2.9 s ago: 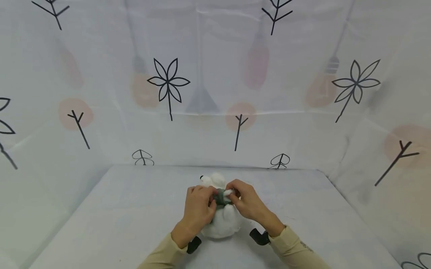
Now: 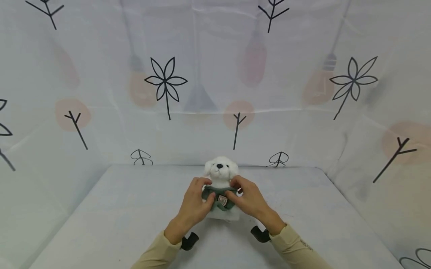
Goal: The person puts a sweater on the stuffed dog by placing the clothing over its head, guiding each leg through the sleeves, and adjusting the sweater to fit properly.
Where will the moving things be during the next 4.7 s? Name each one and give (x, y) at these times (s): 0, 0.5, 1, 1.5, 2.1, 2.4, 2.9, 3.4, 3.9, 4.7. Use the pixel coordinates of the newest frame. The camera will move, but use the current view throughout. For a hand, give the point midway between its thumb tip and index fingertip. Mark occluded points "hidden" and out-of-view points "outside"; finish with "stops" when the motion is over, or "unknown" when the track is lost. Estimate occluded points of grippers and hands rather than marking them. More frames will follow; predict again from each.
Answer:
white stuffed dog: (221, 188) (219, 186) (217, 187) (214, 187) (211, 188) (211, 188) (211, 188) (217, 185) (214, 185) (207, 179)
small green sweater: (220, 198) (219, 195) (216, 193) (215, 192) (210, 193) (209, 193) (208, 192) (214, 192) (212, 190) (206, 181)
left hand: (219, 189) (225, 194) (222, 196) (218, 195) (208, 197) (206, 194) (206, 191) (211, 191) (204, 187) (204, 192)
right hand: (234, 191) (232, 190) (229, 192) (225, 195) (223, 198) (222, 197) (222, 197) (229, 190) (226, 193) (218, 192)

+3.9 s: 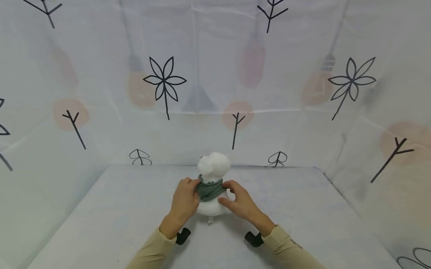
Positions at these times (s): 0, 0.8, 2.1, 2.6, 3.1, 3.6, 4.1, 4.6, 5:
white stuffed dog: (213, 185) (205, 179) (204, 178) (203, 178) (209, 180) stops
small green sweater: (211, 190) (205, 181) (203, 185) (203, 185) (213, 187) (213, 187) (218, 187) (214, 191) (211, 193)
left hand: (203, 187) (203, 192) (199, 200) (203, 185) (218, 197) (206, 186) (209, 194) (201, 177) (202, 180)
right hand: (225, 193) (217, 192) (224, 198) (215, 186) (228, 182) (222, 187) (230, 182) (227, 175) (223, 177)

